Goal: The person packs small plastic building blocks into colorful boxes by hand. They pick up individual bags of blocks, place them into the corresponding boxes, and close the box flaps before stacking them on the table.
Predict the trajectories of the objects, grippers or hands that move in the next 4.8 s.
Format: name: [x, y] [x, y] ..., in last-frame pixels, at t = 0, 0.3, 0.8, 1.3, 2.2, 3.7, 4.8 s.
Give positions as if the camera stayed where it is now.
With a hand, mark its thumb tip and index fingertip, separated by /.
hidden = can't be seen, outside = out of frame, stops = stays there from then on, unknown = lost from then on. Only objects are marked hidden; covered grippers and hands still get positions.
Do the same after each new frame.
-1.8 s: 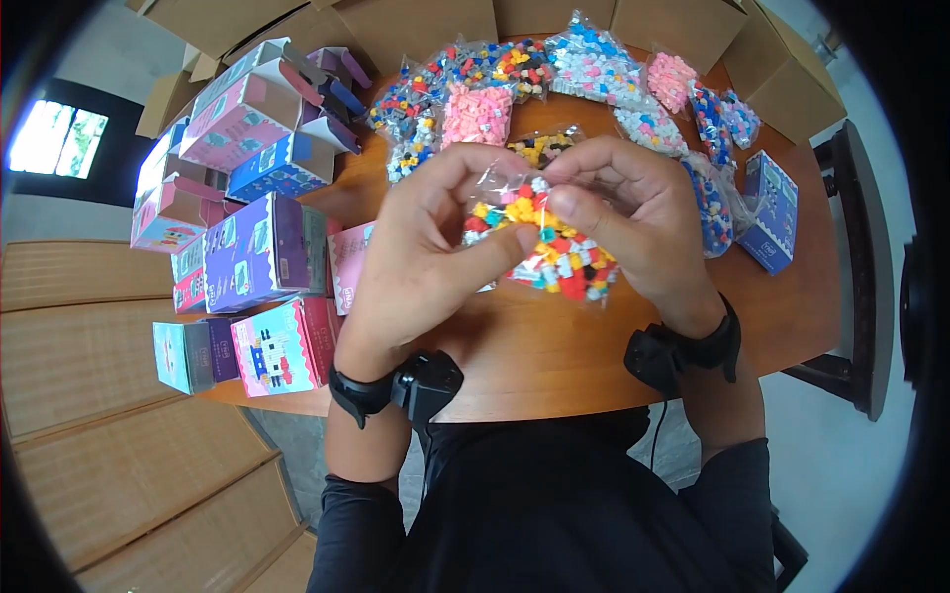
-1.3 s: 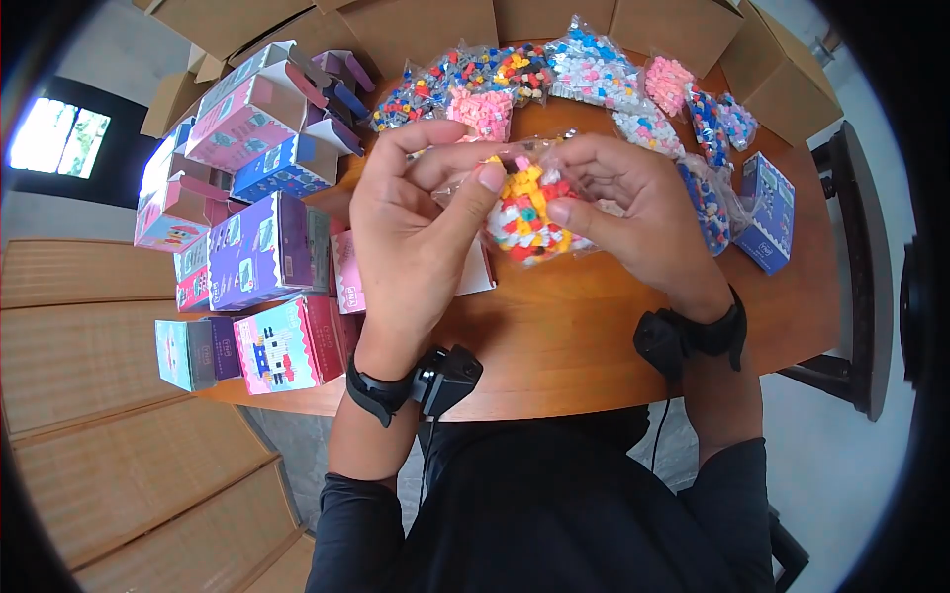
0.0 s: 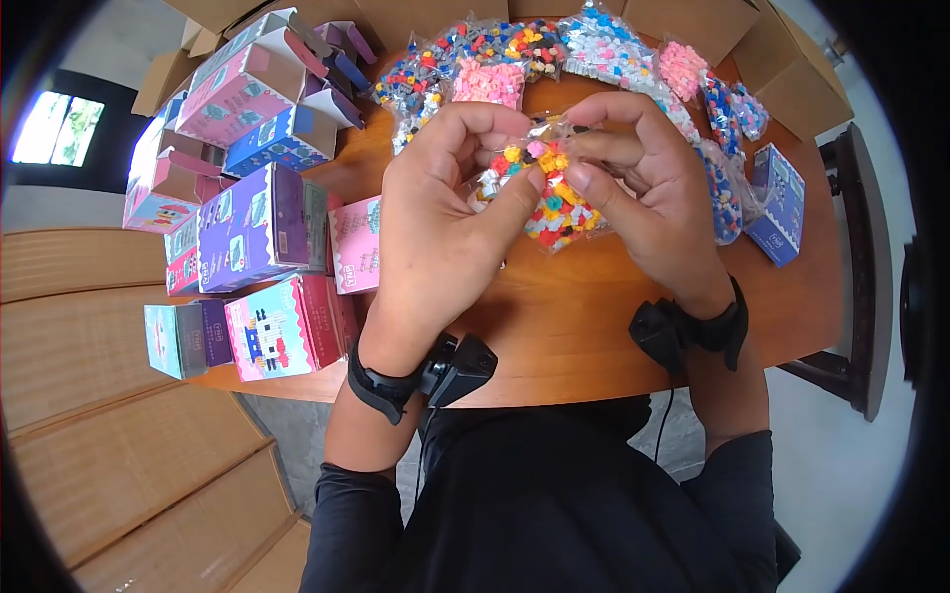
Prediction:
clear bag of red, yellow and white blocks: [542, 190] [547, 201] [558, 192] [555, 190] [568, 191] [564, 193] [565, 237]
left hand: [541, 175]/[525, 127] [546, 189]/[535, 140] [548, 173]/[526, 131] [545, 161]/[495, 116] [566, 176]/[516, 112] [562, 167]/[544, 145] [540, 178]/[536, 183]
right hand: [576, 167]/[579, 117] [568, 181]/[566, 150] [574, 172]/[571, 136] [581, 171]/[576, 129] [585, 170]/[580, 130] [576, 182]/[575, 143] [549, 207]/[543, 195]

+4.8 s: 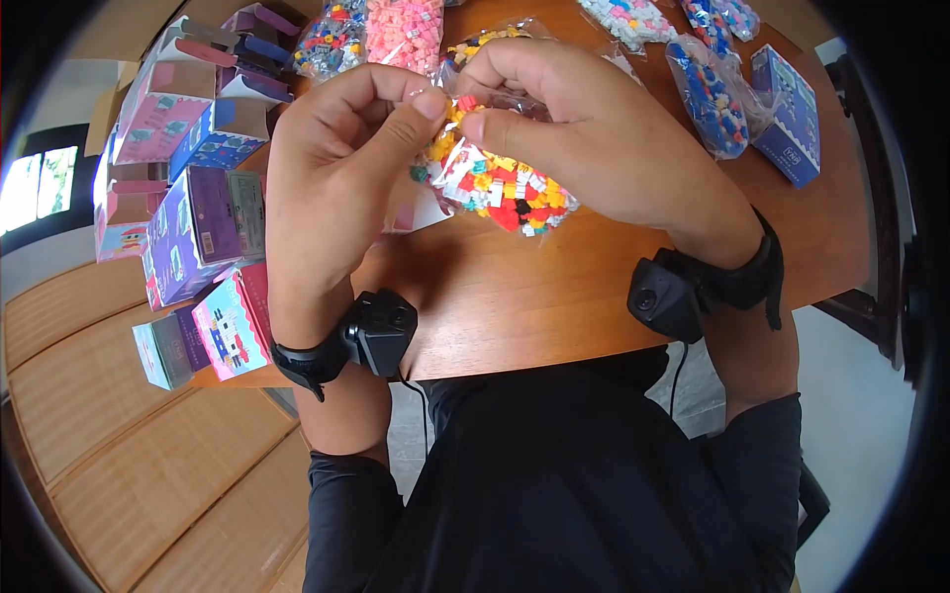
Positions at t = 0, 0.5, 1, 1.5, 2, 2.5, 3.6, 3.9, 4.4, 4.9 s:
clear bag of red, yellow and white blocks: [493, 166] [503, 153] [519, 152] [490, 150] [482, 135] [479, 111] [522, 137] [508, 137] [492, 140] [484, 136]
left hand: [435, 98]/[439, 106] [447, 97]/[442, 91] [468, 88]/[464, 88] [457, 91]/[454, 97] [456, 74]/[452, 86] [420, 62]/[431, 69] [462, 80]/[455, 74] [456, 78]/[449, 70] [424, 77]/[432, 54] [439, 85]/[389, 53]
right hand: [460, 132]/[456, 119] [503, 118]/[481, 66] [542, 112]/[500, 72] [504, 98]/[481, 55] [496, 88]/[496, 50] [482, 55]/[498, 25] [503, 116]/[503, 90] [492, 101]/[487, 63] [481, 87]/[481, 27] [492, 109]/[480, 38]

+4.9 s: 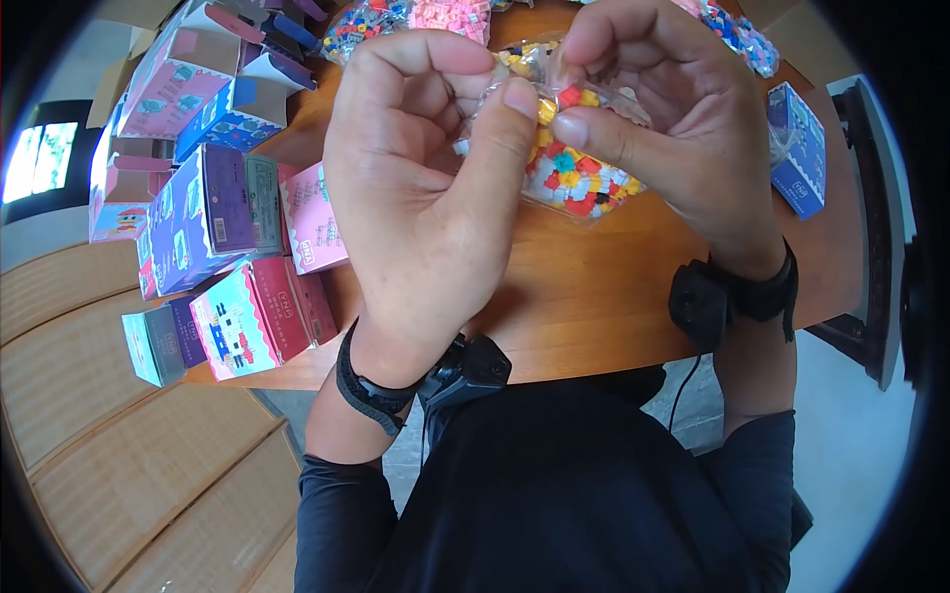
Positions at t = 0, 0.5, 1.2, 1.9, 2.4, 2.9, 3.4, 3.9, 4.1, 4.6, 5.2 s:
clear bag of red, yellow and white blocks: [564, 151] [573, 161] [569, 166] [581, 165] [572, 172] [588, 176] [583, 178] [518, 132] [536, 132] [600, 145] [603, 128]
left hand: [529, 91]/[481, 48] [530, 92]/[468, 53] [525, 99]/[454, 82] [516, 107]/[420, 68] [539, 122]/[438, 99] [544, 123]/[441, 112] [536, 124]/[446, 113] [456, 63]/[373, 50] [466, 55]/[390, 46] [527, 88]/[514, 65] [559, 101]/[555, 80]
right hand: [568, 124]/[572, 53] [569, 116]/[565, 60] [550, 116]/[558, 68] [575, 123]/[583, 57] [577, 125]/[584, 62] [571, 129]/[578, 66] [564, 130]/[572, 67] [560, 102]/[537, 42] [544, 92]/[535, 62] [587, 96]/[578, 79] [621, 93]/[605, 86]

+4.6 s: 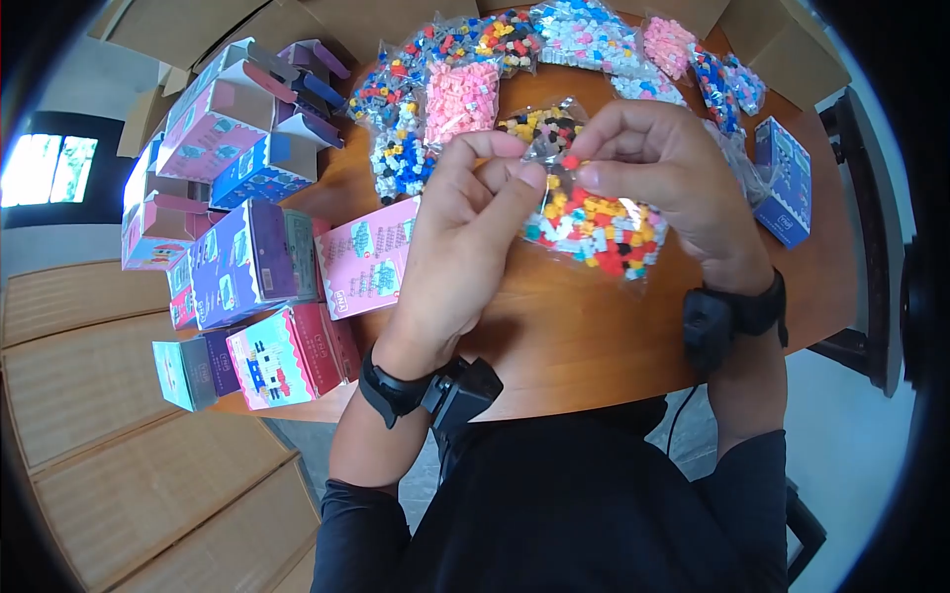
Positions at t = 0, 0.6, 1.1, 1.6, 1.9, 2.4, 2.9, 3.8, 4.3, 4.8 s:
clear bag of red, yellow and white blocks: [591, 216] [593, 205] [588, 220] [582, 217] [577, 212] [586, 213] [581, 223] [580, 225] [570, 223] [563, 219]
left hand: [531, 171]/[521, 146] [557, 186]/[554, 167] [568, 197]/[567, 184] [560, 193]/[555, 182] [557, 192]/[551, 181] [564, 194]/[563, 179] [561, 192]/[558, 184] [554, 184]/[560, 176] [549, 188]/[547, 179] [551, 184]/[543, 171]
right hand: [580, 177]/[574, 159] [609, 172]/[596, 164] [609, 187]/[612, 186] [592, 192]/[582, 151] [586, 176]/[574, 133] [584, 190]/[581, 154] [586, 200]/[580, 165] [588, 206]/[587, 174] [581, 208]/[582, 180] [573, 188]/[577, 162]

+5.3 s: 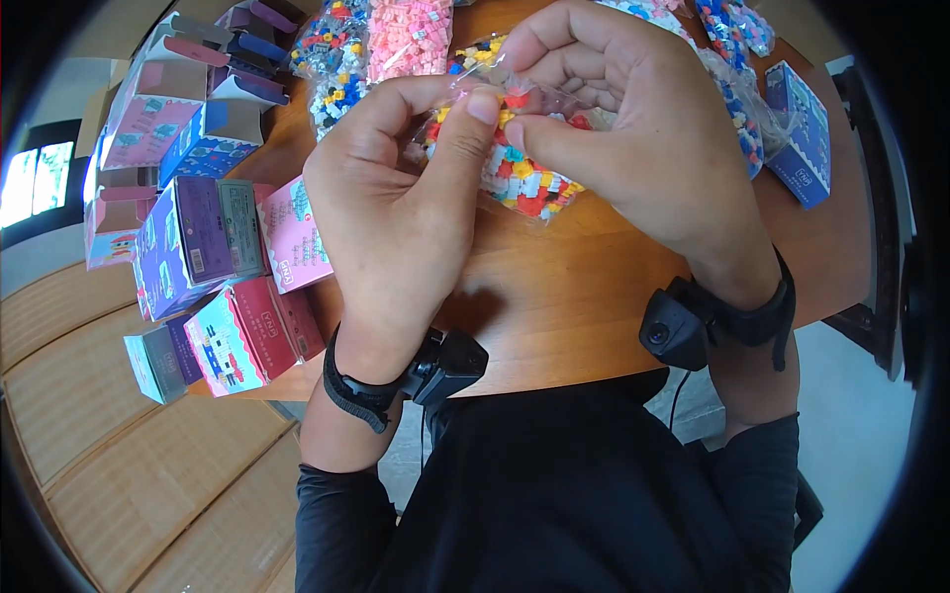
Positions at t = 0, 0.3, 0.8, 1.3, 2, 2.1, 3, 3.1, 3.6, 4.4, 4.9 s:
clear bag of red, yellow and white blocks: [508, 153] [510, 161] [497, 167] [511, 172] [495, 151] [496, 153] [481, 122] [476, 123] [482, 130] [496, 140] [524, 151]
left hand: [490, 98]/[480, 95] [471, 90]/[474, 98] [462, 101]/[460, 117] [473, 102]/[472, 108] [461, 136]/[427, 54] [464, 131]/[424, 52] [471, 120]/[384, 72] [458, 118]/[372, 79] [478, 123]/[376, 79] [488, 128]/[396, 102] [532, 150]/[431, 114]
right hand: [514, 127]/[514, 78] [520, 125]/[505, 75] [497, 124]/[490, 71] [516, 133]/[502, 92] [512, 127]/[500, 81] [510, 131]/[497, 81] [507, 107]/[512, 34] [499, 101]/[511, 40] [516, 111]/[536, 36] [530, 121]/[551, 59] [575, 142]/[582, 57]

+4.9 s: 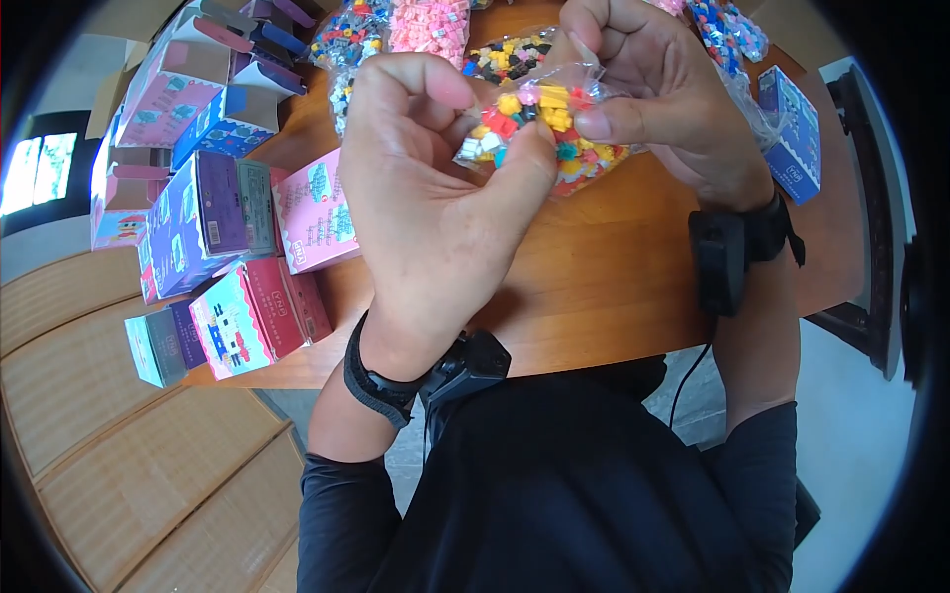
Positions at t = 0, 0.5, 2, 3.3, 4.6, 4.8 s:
clear bag of red, yellow and white blocks: [543, 129] [500, 122] [483, 111] [488, 116] [532, 132] [520, 122]
left hand: [550, 129]/[466, 92] [497, 118]/[438, 102] [495, 110]/[408, 93] [497, 117]/[414, 108] [542, 142]/[470, 116] [530, 135]/[450, 111]
right hand: [587, 124]/[593, 54] [555, 106]/[604, 72] [550, 87]/[576, 71] [547, 85]/[581, 79] [578, 119]/[601, 72] [570, 112]/[600, 61]

